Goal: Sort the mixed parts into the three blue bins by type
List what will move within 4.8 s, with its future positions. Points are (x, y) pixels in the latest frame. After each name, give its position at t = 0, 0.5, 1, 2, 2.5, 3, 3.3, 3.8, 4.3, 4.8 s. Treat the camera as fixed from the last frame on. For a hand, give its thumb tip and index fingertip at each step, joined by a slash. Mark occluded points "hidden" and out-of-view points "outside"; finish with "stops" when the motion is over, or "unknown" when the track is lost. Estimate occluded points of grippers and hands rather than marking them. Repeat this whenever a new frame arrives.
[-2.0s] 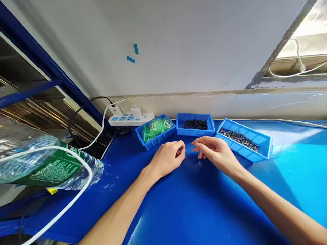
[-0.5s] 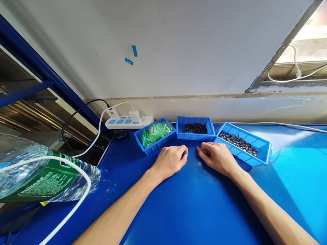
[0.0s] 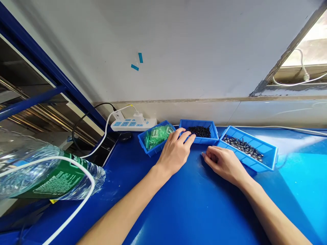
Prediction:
blue plastic bin: (198, 131) (200, 138) (202, 147) (207, 145) (202, 126) (206, 140) (206, 146) (198, 134) stops
blue plastic bin: (247, 148) (247, 148) (247, 148) (247, 148) (247, 148) (253, 146) (255, 146) (251, 141) (192, 147) (192, 146)
pile of black screws: (199, 131) (200, 139) (200, 148) (213, 174) (215, 177) stops
pile of silver screws: (243, 148) (243, 148) (243, 148) (243, 148) (243, 148) (249, 145) (253, 145) (246, 141) (198, 147) hidden
left hand: (187, 144)/(195, 138) (183, 146)/(189, 152) (194, 161)/(189, 166) (190, 164)/(205, 153) (192, 136)/(198, 139) (198, 149)/(203, 155) (198, 152)/(202, 158) (215, 161)/(215, 125) (202, 161)/(184, 127) (200, 163)/(183, 127)
right hand: (203, 154)/(213, 163) (214, 140)/(209, 129) (214, 152)/(213, 137) (223, 153)/(231, 156) (236, 142)/(246, 124) (243, 150)/(245, 130) (246, 149)/(250, 131) (246, 156)/(253, 120) (216, 150)/(212, 158) (209, 162)/(217, 164)

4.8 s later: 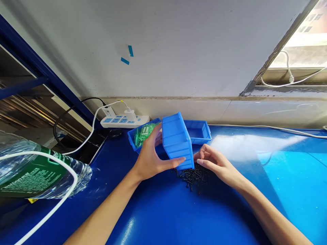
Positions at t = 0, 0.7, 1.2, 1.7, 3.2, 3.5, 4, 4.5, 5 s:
blue plastic bin: (177, 141) (192, 140) (192, 137) (225, 135) (230, 143) (234, 146) stops
blue plastic bin: (143, 136) (143, 136) (143, 136) (143, 136) (143, 136) (143, 136) (143, 136) (139, 135) (156, 150)
pile of silver screws: hidden hidden (204, 161) (190, 159) (190, 159) (190, 159) (190, 159) (190, 159) hidden
pile of green plastic packets: (144, 134) (144, 134) (144, 134) (144, 134) (144, 134) (144, 134) (144, 134) (139, 133) (155, 149)
left hand: (186, 158)/(172, 123) (196, 155)/(182, 118) (202, 142)/(183, 115) (202, 156)/(194, 133) (164, 149)/(168, 141) (170, 156)/(176, 148) (139, 161)/(148, 161) (147, 163)/(154, 163) (157, 168)/(156, 141)
right hand: (196, 159)/(204, 161) (188, 167)/(197, 160) (188, 171)/(193, 155) (224, 159)/(235, 170) (222, 150)/(220, 143) (218, 150)/(214, 151) (159, 142)/(154, 140) (152, 139)/(150, 143) (176, 166)/(151, 154)

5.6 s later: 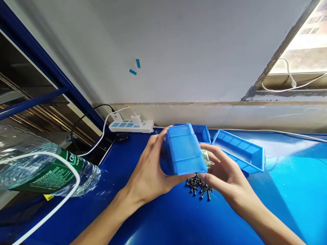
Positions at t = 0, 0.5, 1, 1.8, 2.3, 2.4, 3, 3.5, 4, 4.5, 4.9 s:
blue plastic bin: (183, 150) (200, 153) (179, 144) (145, 128) (149, 139) (149, 139) (152, 143) stops
pile of green plastic packets: (206, 159) (224, 167) (183, 163) stops
small green plastic packet: hidden hidden hidden hidden hidden hidden (218, 185) (218, 185) (218, 185) (227, 186) (228, 167)
left hand: (191, 172)/(173, 129) (206, 176)/(192, 129) (187, 154)/(169, 125) (155, 134)/(125, 109) (143, 139)/(152, 137) (146, 140)/(154, 139) (163, 146)/(171, 146) (177, 155)/(185, 153) (187, 158)/(192, 161) (212, 199)/(208, 181) (209, 181)/(201, 166)
right hand: (197, 169)/(192, 147) (212, 168)/(208, 154) (215, 175)/(207, 157) (157, 159)/(158, 146) (163, 142)/(161, 146) (163, 146)/(161, 147) (215, 180)/(205, 166) (209, 162)/(202, 157) (212, 153)/(221, 162) (230, 191)/(232, 183) (225, 171)/(245, 175)

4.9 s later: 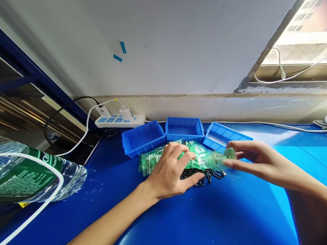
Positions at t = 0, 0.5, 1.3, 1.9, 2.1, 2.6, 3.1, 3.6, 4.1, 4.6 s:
small green plastic packet: (223, 160) (182, 156) (139, 142) (139, 142) (139, 142) (139, 142) (139, 142) hidden hidden hidden
small green plastic packet: hidden hidden hidden (201, 161) (200, 160) (189, 156) (181, 152) (160, 146) (141, 141) (141, 141)
small green plastic packet: hidden hidden hidden hidden hidden hidden hidden (216, 163) (214, 158) (196, 154)
left hand: (203, 175)/(194, 160) (179, 160)/(179, 166) (158, 135)/(163, 140) (164, 142)/(170, 151) (166, 144)/(171, 154) (186, 159)/(183, 154) (176, 152)/(177, 148) (153, 139)/(158, 138) (167, 150)/(172, 151) (179, 156)/(182, 144)
right hand: (219, 163)/(237, 166) (187, 156)/(190, 159) (201, 160)/(188, 147) (200, 156)/(187, 150) (204, 153)/(189, 152) (194, 157)/(195, 151) (189, 161)/(191, 160) (213, 169)/(204, 161) (215, 159)/(205, 155) (200, 154)/(202, 141)

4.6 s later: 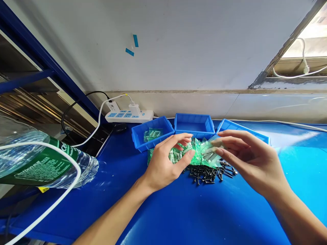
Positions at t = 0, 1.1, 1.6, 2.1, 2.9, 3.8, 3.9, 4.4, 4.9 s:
small green plastic packet: (211, 150) (160, 127) (156, 131) hidden hidden hidden hidden hidden hidden
small green plastic packet: hidden (213, 158) (213, 158) (214, 155) (201, 155) (156, 133) (158, 132) hidden hidden
small green plastic packet: hidden hidden hidden hidden hidden (211, 160) (211, 160) (213, 157) (206, 151)
left hand: (192, 151)/(194, 139) (157, 128)/(164, 129) (167, 136)/(168, 129) (176, 141)/(182, 136) (197, 157)/(200, 153) (161, 132)/(157, 134) (163, 134)/(159, 135) (175, 139)/(173, 140) (194, 156)/(196, 145)
right hand: (215, 149)/(216, 136) (214, 141)/(213, 140) (213, 166)/(205, 151) (219, 156)/(209, 153) (206, 158)/(207, 154) (208, 166)/(204, 155) (210, 165)/(204, 156) (217, 159)/(202, 150) (214, 154)/(214, 146)

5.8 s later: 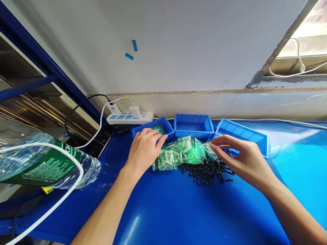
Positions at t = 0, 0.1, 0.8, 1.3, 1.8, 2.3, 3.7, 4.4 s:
small green plastic packet: (209, 149) (209, 149) (211, 152) (211, 142) (199, 149) (159, 130) hidden hidden
left hand: (165, 136)/(163, 136) (170, 138)/(166, 133) (174, 141)/(172, 131) (184, 147)/(186, 139) (197, 157)/(195, 149) (161, 133)/(161, 134) (162, 137)/(168, 139) (150, 137)/(150, 140)
right hand: (211, 146)/(211, 150) (211, 150)/(208, 149) (214, 156)/(201, 146) (220, 143)/(214, 138) (204, 153)/(202, 146) (211, 151)/(203, 139) (200, 149)/(201, 144) (197, 154)/(190, 150)

